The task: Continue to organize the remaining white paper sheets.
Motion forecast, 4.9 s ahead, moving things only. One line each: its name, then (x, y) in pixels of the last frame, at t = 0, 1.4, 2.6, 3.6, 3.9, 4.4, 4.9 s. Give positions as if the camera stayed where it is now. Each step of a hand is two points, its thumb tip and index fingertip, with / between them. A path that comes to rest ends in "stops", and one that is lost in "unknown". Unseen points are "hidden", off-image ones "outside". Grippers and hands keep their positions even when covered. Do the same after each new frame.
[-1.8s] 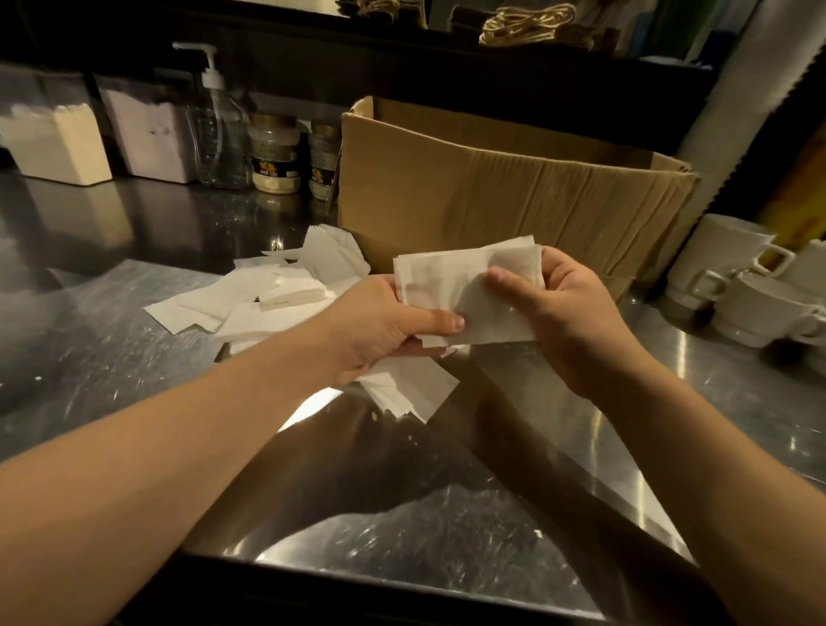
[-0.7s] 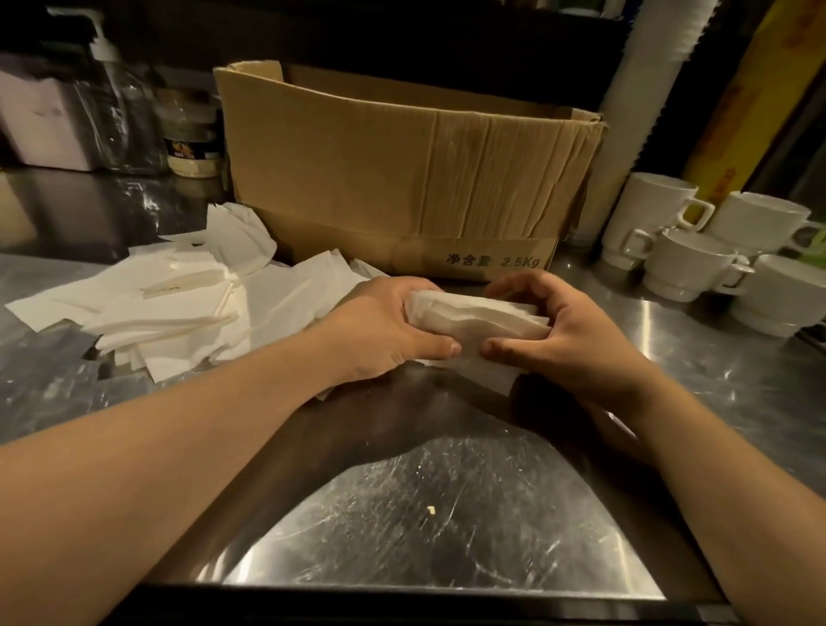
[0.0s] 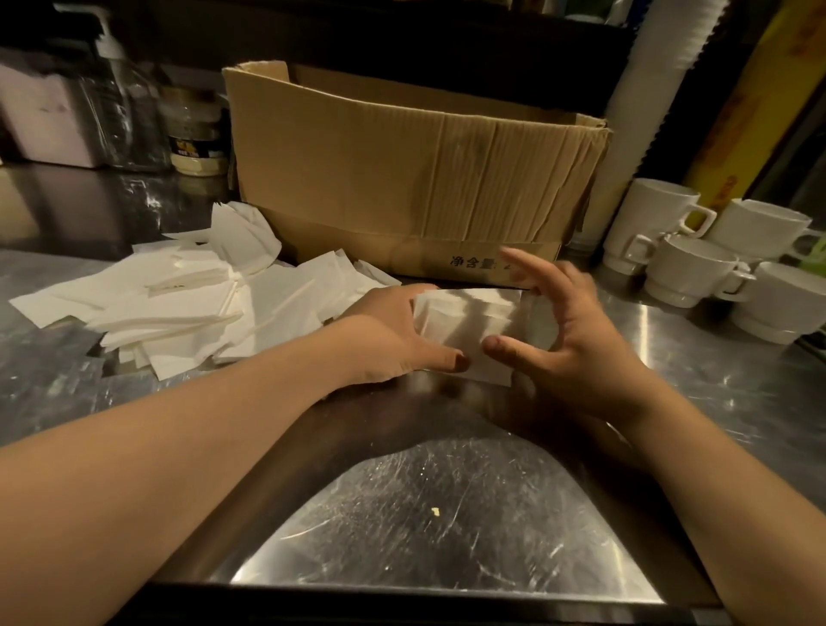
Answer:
stack of white paper sheets: (470, 332) (466, 325) (477, 337) (471, 323) (471, 328) (474, 296) (432, 298)
left hand: (471, 358)/(451, 297) (462, 338)/(443, 296) (474, 363)/(458, 311) (471, 339)/(456, 305) (476, 303)/(453, 321) (467, 292)/(461, 274) (451, 290)/(480, 260)
right hand: (485, 341)/(499, 250) (516, 323)/(509, 309) (494, 352)/(482, 284) (489, 337)/(498, 274) (500, 339)/(486, 311) (502, 315)/(489, 305) (485, 287)/(499, 283)

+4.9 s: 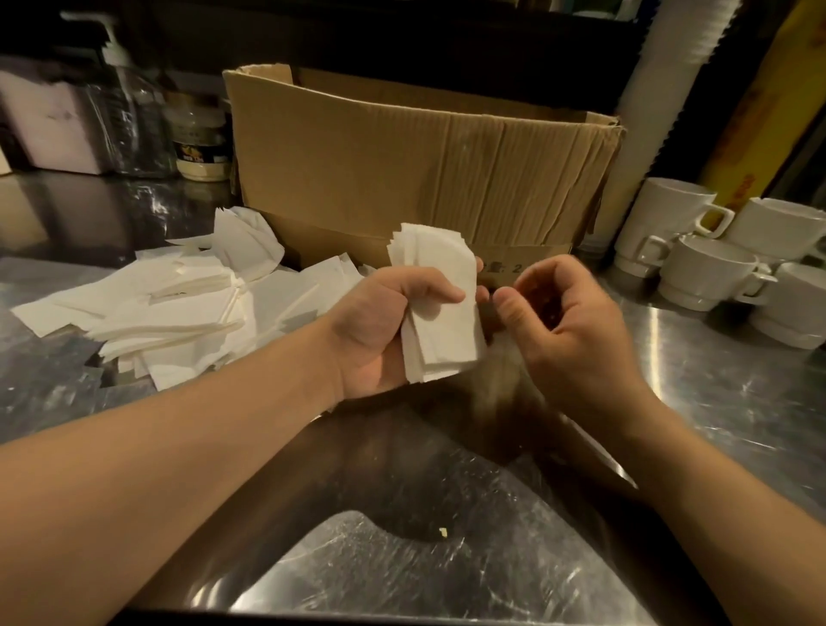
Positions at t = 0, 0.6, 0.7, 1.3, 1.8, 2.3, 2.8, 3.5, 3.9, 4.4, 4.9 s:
stack of white paper sheets: (439, 305) (452, 344) (453, 345) (454, 346) (472, 367) (453, 350) (445, 325) stops
left hand: (458, 296)/(489, 264) (486, 353)/(508, 332) (488, 350)/(511, 332) (509, 351)/(518, 336) (469, 249)/(520, 312) (492, 275)/(532, 328) (465, 245)/(501, 293) (459, 244)/(500, 300) (466, 248)/(502, 297) (469, 256)/(493, 290) (465, 259)/(491, 303)
right hand: (494, 292)/(509, 289) (488, 311)/(487, 278) (491, 305)/(491, 286) (495, 303)/(499, 276) (519, 304)/(513, 292) (489, 295)/(505, 267) (444, 379)/(450, 318) (441, 371)/(446, 335) (437, 361)/(449, 339) (444, 350)/(460, 344) (435, 378)/(443, 327)

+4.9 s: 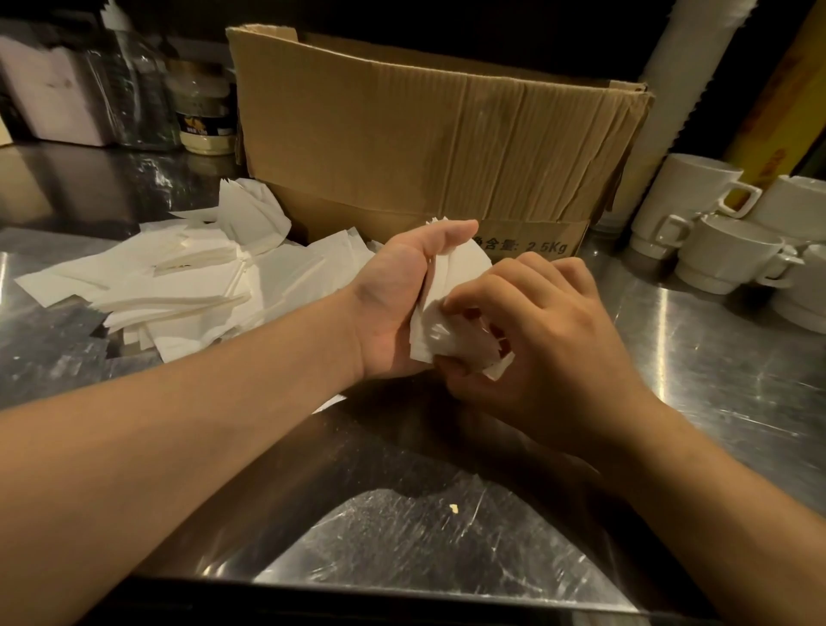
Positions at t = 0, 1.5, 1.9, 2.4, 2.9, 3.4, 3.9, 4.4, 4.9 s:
stack of white paper sheets: (453, 299) (451, 314) (472, 304) (499, 315) (495, 320) (489, 317) stops
left hand: (480, 231)/(507, 278) (494, 250)/(522, 291) (501, 300)/(524, 309) (501, 351)/(489, 297) (486, 334)/(480, 301) (481, 328)/(477, 303) (484, 319)/(474, 298) (482, 331)/(472, 302) (491, 339)/(473, 311)
right hand: (447, 355)/(456, 303) (482, 284)/(506, 233) (497, 291)/(498, 264) (522, 325)/(522, 294) (498, 328)/(504, 294) (494, 317)/(489, 268) (515, 314)/(513, 279) (502, 334)/(502, 271) (507, 323)/(502, 293)

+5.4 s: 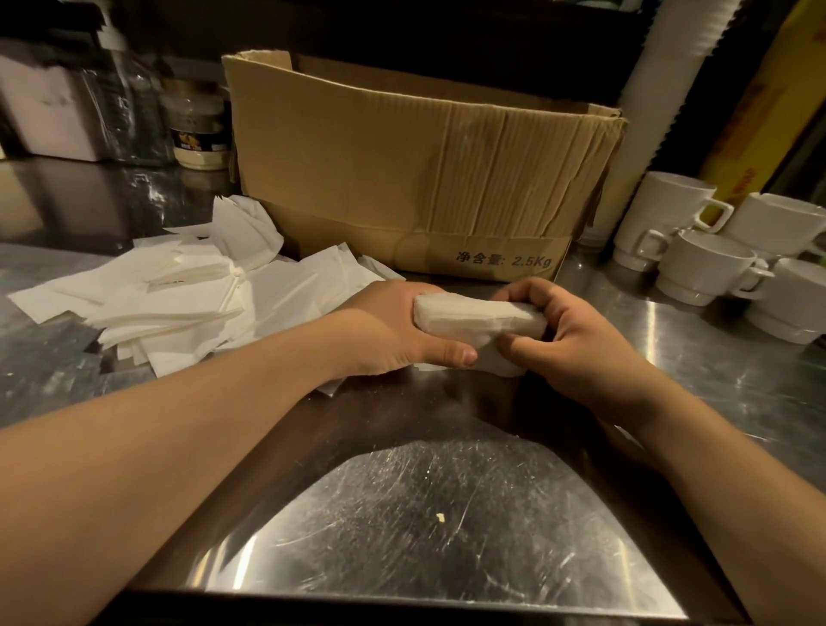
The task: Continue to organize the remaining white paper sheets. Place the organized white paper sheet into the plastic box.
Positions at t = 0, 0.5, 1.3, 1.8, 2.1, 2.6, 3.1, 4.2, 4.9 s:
stack of white paper sheets: (476, 332) (475, 330) (483, 336) (482, 335) (483, 331) (479, 293) (453, 168) outside outside
left hand: (477, 358)/(466, 311) (474, 351)/(464, 313) (473, 361)/(466, 316) (475, 323)/(464, 318) (475, 323)/(462, 317) (468, 306)/(456, 296) (450, 245)/(429, 231) outside outside
right hand: (495, 344)/(488, 307) (484, 339)/(490, 296) (479, 360)/(481, 318) (484, 352)/(485, 313) (489, 355)/(489, 322) (505, 313)/(500, 293) (477, 207)/(477, 199) outside outside

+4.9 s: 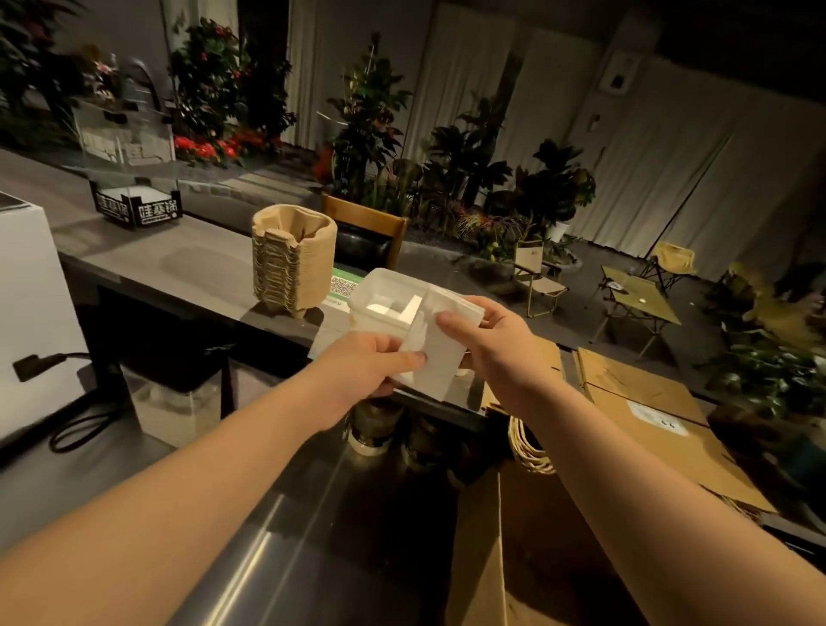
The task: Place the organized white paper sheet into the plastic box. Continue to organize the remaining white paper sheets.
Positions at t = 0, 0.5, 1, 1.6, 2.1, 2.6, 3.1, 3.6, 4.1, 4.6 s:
stack of white paper sheets: (439, 342) (401, 276) (391, 284) (389, 299) hidden hidden hidden (405, 329) hidden hidden
left hand: (424, 355)/(425, 354) (396, 284)/(386, 279) (377, 286)/(370, 276) (379, 299)/(379, 290) (392, 295)/(374, 310) (406, 305)/(387, 316) (414, 283)/(402, 306) (483, 387)/(453, 430) outside outside
right hand: (441, 315)/(442, 301) (415, 267)/(416, 263) (402, 271)/(402, 274) (395, 288)/(399, 290) (415, 297)/(410, 300) (444, 304)/(436, 314) (441, 286)/(443, 293) (500, 387)/(511, 431) outside outside

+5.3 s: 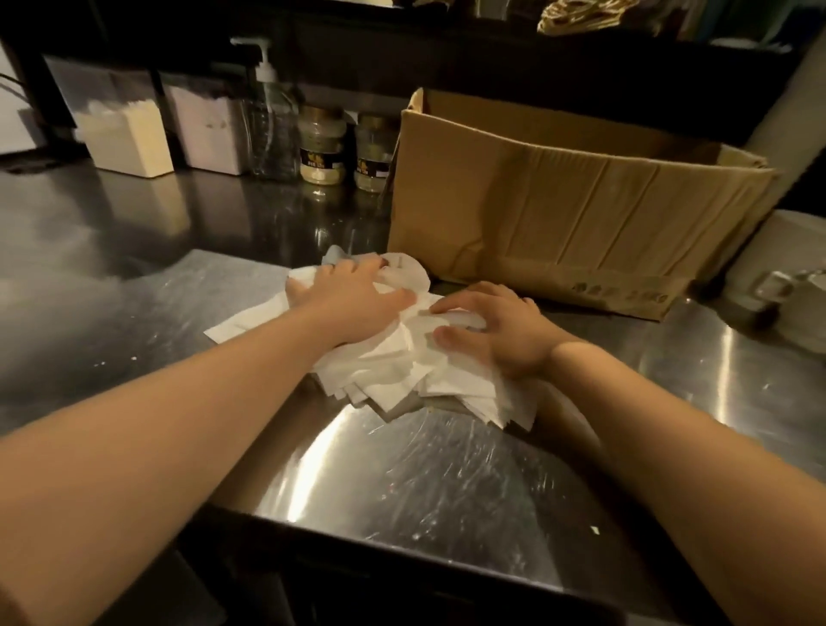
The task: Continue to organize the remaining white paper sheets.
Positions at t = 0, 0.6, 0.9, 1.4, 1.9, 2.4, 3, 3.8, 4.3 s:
loose pile of white paper sheets: (387, 342) (407, 363) stops
thin stack of white paper sheets: hidden hidden (498, 334) (500, 344) (510, 333) (529, 309) (482, 290) (449, 285) (443, 289)
left hand: (416, 288)/(381, 258) (464, 267)/(469, 272) (473, 301)/(489, 301) (467, 307)/(487, 314) (463, 283)/(482, 280) (474, 257)/(476, 268) (470, 212)/(524, 263) (455, 224)/(483, 259) (455, 233)/(486, 269)
right hand: (433, 325)/(429, 309) (493, 264)/(489, 271) (500, 318)/(515, 343) (474, 337)/(491, 342) (509, 301)/(512, 314) (526, 282)/(528, 255) (491, 276)/(505, 231) (448, 332)/(451, 315) (494, 271)/(487, 276)

